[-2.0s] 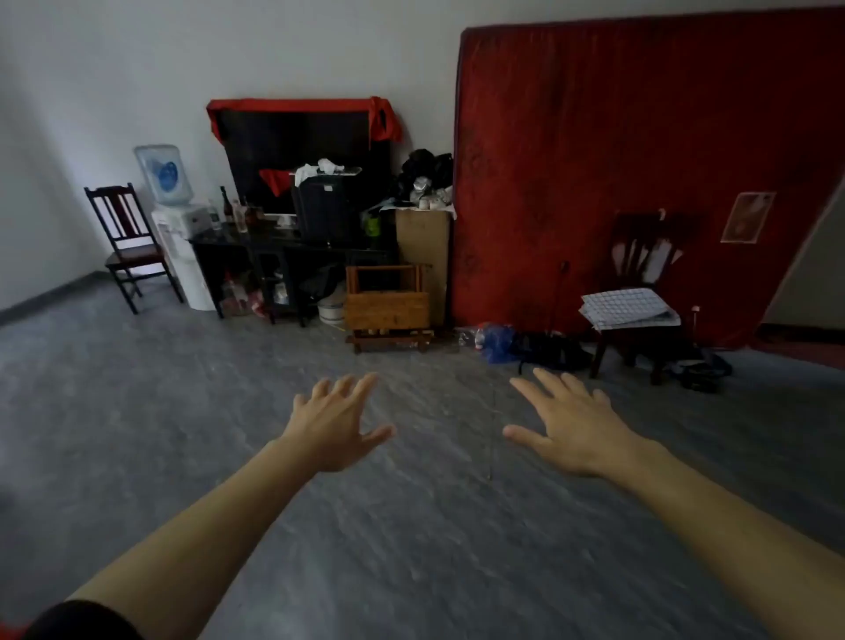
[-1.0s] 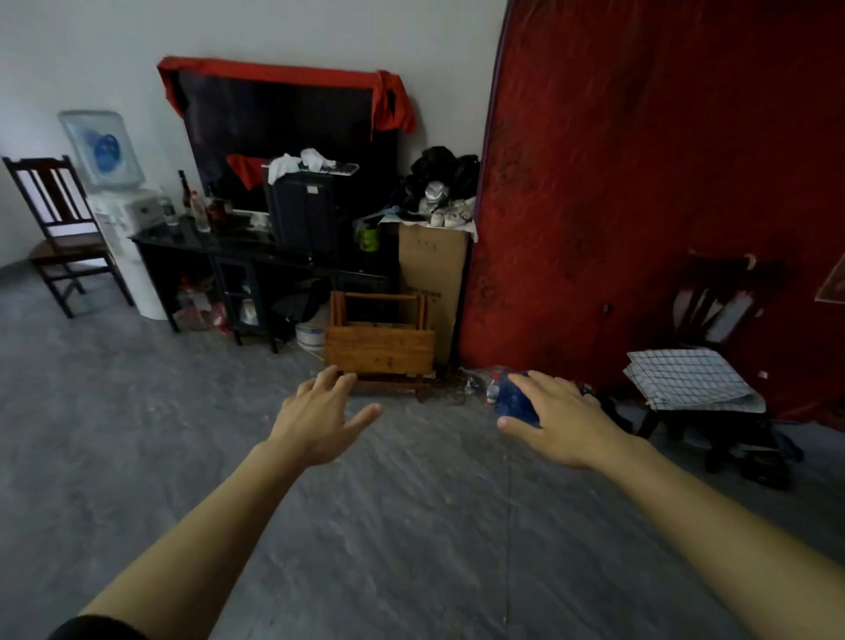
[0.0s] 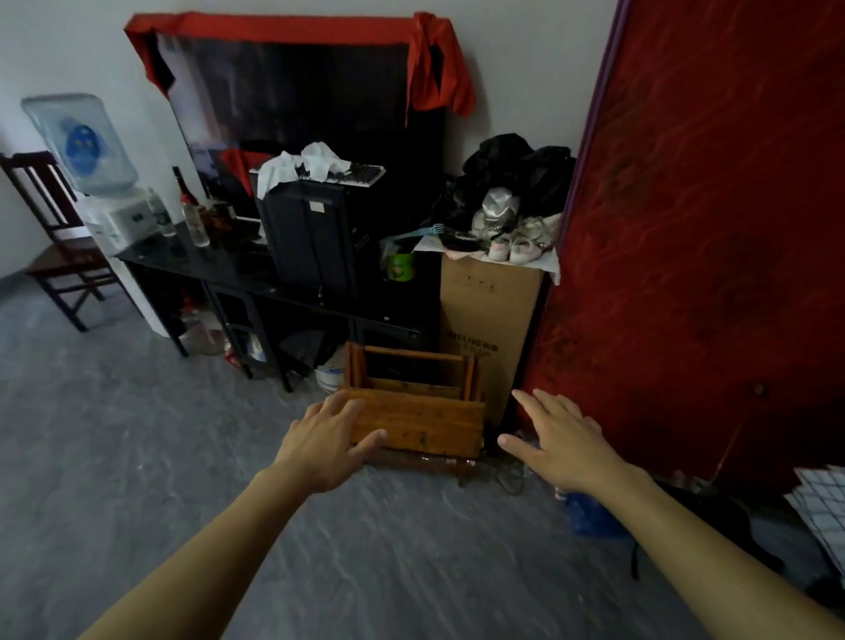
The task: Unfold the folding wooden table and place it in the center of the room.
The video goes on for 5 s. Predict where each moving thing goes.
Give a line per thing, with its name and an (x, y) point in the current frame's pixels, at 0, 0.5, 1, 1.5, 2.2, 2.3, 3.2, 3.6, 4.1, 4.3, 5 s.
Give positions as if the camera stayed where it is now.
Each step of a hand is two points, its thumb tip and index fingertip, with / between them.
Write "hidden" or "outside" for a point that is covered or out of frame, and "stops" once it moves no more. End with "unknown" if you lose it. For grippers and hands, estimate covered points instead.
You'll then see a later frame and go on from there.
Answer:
folding wooden table: (415, 417) (415, 417) (415, 417) (415, 417) (410, 417) (411, 420) (419, 397) (447, 402) (543, 494) (607, 570) outside
left hand: (384, 431)/(363, 396) (381, 315)/(372, 312) (393, 302)/(383, 303) (391, 338)/(386, 338) (395, 364)/(397, 354) (394, 367)/(397, 360) (392, 337)/(392, 333) (422, 309)/(420, 300) (537, 369)/(531, 354) (655, 441)/(649, 425) outside
right hand: (499, 435)/(517, 387) (450, 328)/(470, 308) (448, 298)/(461, 292) (432, 335)/(443, 323) (426, 367)/(434, 354) (427, 369)/(434, 361) (435, 348)/(445, 348) (471, 330)/(488, 336) (586, 448)/(596, 462) (713, 567)/(728, 595) outside

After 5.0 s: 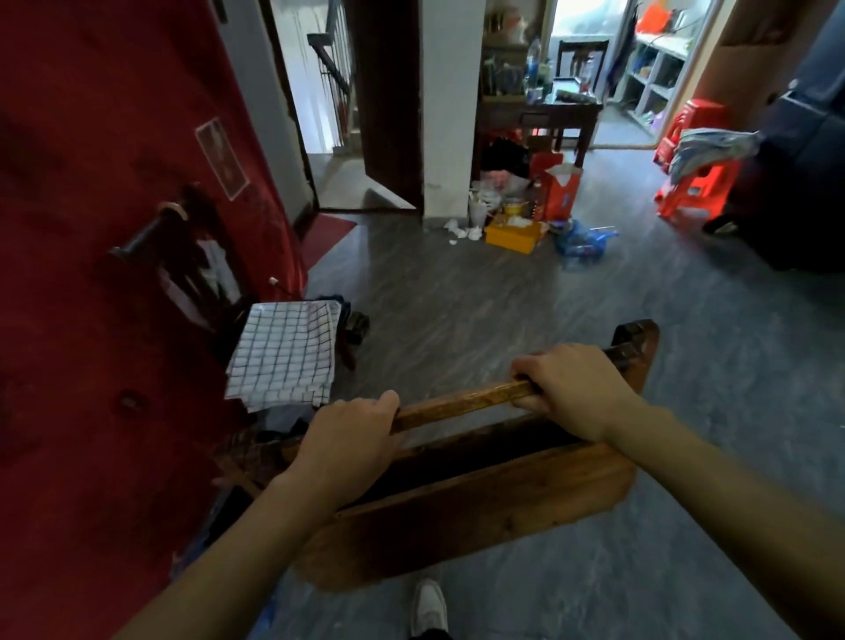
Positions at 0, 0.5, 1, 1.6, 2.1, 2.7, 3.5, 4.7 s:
folding wooden table: (462, 475) (454, 361) (436, 355) (410, 431) (394, 451) (402, 441) (434, 444) (455, 455)
left hand: (407, 418)/(387, 427) (420, 327)/(409, 326) (419, 342)/(408, 344) (412, 449)/(399, 445) (390, 469)/(381, 468) (407, 457)/(394, 458) (436, 463)/(425, 463) (458, 516)/(436, 488)
right hand: (507, 402)/(523, 391) (481, 308)/(488, 300) (450, 306)/(446, 299) (422, 394)/(415, 387) (399, 421)/(393, 412) (411, 416)/(407, 410) (443, 420)/(437, 411) (449, 515)/(443, 475)

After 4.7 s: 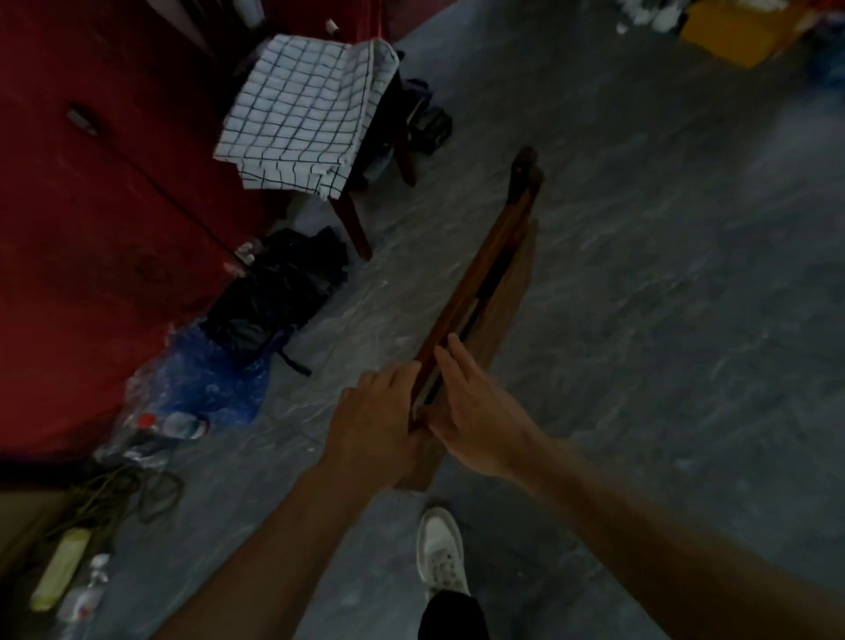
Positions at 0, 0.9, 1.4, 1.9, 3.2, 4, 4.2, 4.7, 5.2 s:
folding wooden table: (473, 314) (405, 355) (439, 352) (439, 380) (437, 356) (408, 322) (412, 320) (401, 311) (404, 325)
left hand: (437, 416)/(418, 357) (339, 482)/(345, 423) (391, 468)/(385, 420) (387, 465)/(387, 420) (324, 414)/(326, 385) (251, 377)/(276, 357) (245, 376)/(277, 360) (243, 387)/(279, 375) (286, 416)/(326, 406)
right hand: (420, 409)/(439, 341) (347, 499)/(414, 417) (383, 464)/(417, 431) (397, 472)/(425, 443) (468, 499)/(477, 471) (481, 474)/(461, 441) (481, 476)/(466, 446) (478, 486)/(436, 441) (408, 480)/(387, 438)

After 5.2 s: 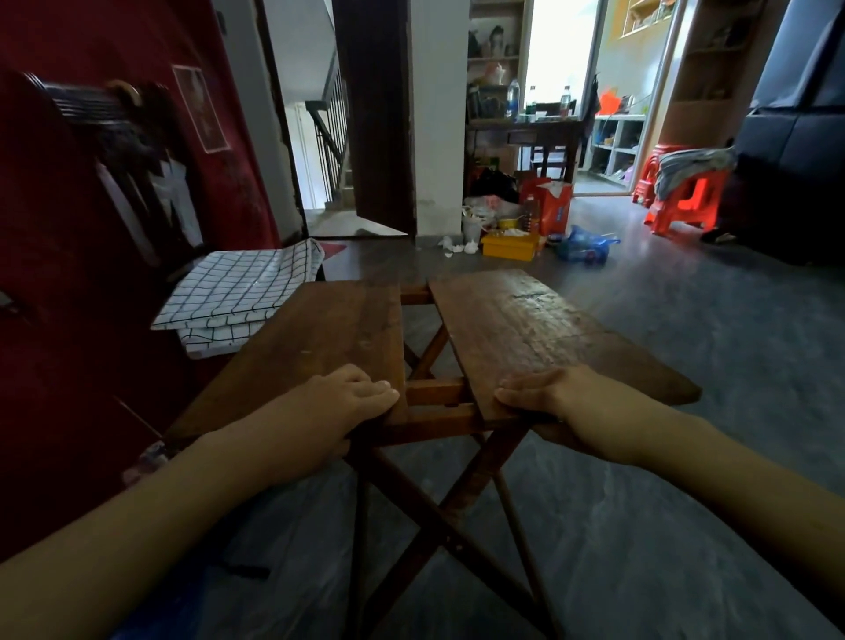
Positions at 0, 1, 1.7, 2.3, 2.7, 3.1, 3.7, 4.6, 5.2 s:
folding wooden table: (429, 350) (439, 374) (442, 400) (442, 400) (442, 400) (442, 400) (442, 400) (454, 404) (501, 393)
left hand: (355, 431)/(411, 379) (419, 462)/(444, 415) (479, 539)/(466, 490) (495, 489)/(469, 414) (491, 484)/(465, 409) (521, 438)/(462, 402) (531, 361)/(490, 357) (609, 428)/(547, 394) (674, 460)/(607, 410)
right hand: (523, 419)/(484, 386) (503, 453)/(471, 417) (504, 516)/(493, 484) (510, 463)/(512, 409) (519, 452)/(507, 404) (529, 399)/(514, 382) (533, 348)/(490, 336) (562, 373)/(514, 356) (634, 387)/(572, 363)

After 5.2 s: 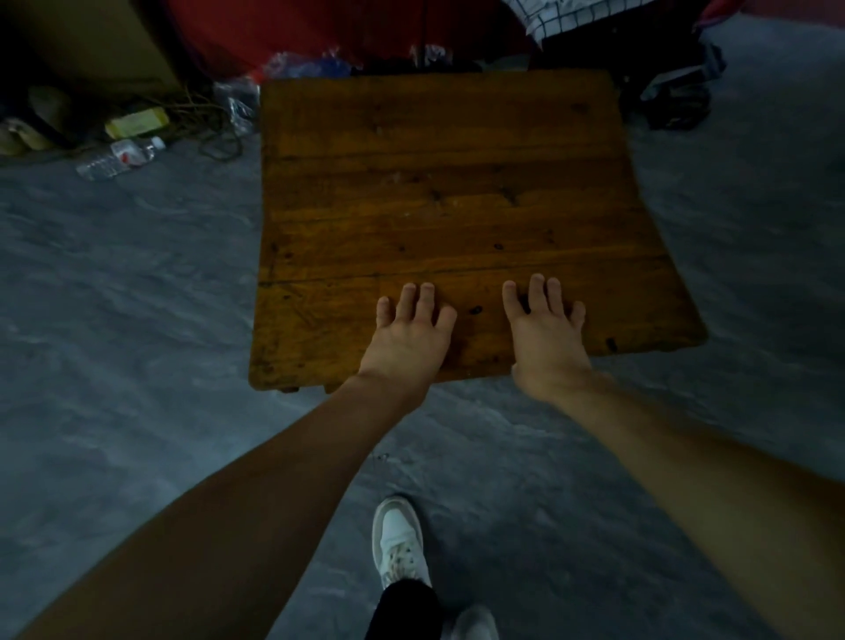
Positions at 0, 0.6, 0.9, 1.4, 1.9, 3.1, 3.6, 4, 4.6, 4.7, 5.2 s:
folding wooden table: (456, 218) (436, 356) (432, 406) (425, 541) outside outside outside stops
left hand: (409, 366)/(445, 306) (374, 568)/(425, 490) outside/(413, 565) outside outside outside outside outside outside outside outside
right hand: (518, 362)/(511, 279) (516, 540)/(499, 449) (508, 627)/(496, 524) outside outside outside outside outside outside outside (674, 607)/(589, 597)

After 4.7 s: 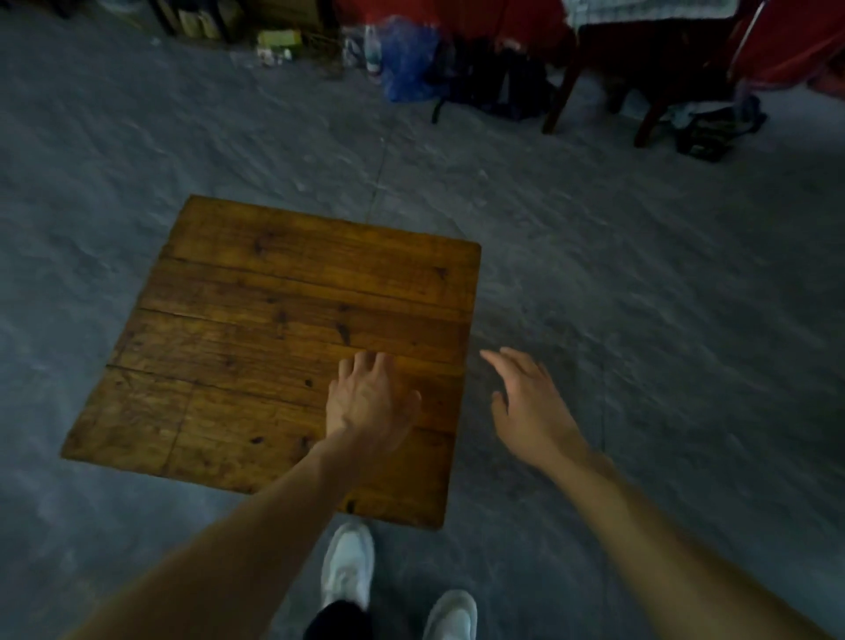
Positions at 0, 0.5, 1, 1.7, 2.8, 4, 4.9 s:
folding wooden table: (297, 343) (297, 343) (297, 343) (250, 330) (146, 305) (129, 303) (129, 303)
left hand: (418, 387)/(392, 358) (419, 350)/(385, 329) (469, 416)/(408, 382) (362, 408)/(325, 372) (263, 387)/(221, 347) (143, 328)/(97, 345) unknown
right hand: (496, 392)/(485, 346) (469, 312)/(417, 277) (477, 346)/(415, 323) (392, 316)/(329, 312) (302, 293)/(231, 294) (185, 245)/(81, 202) unknown

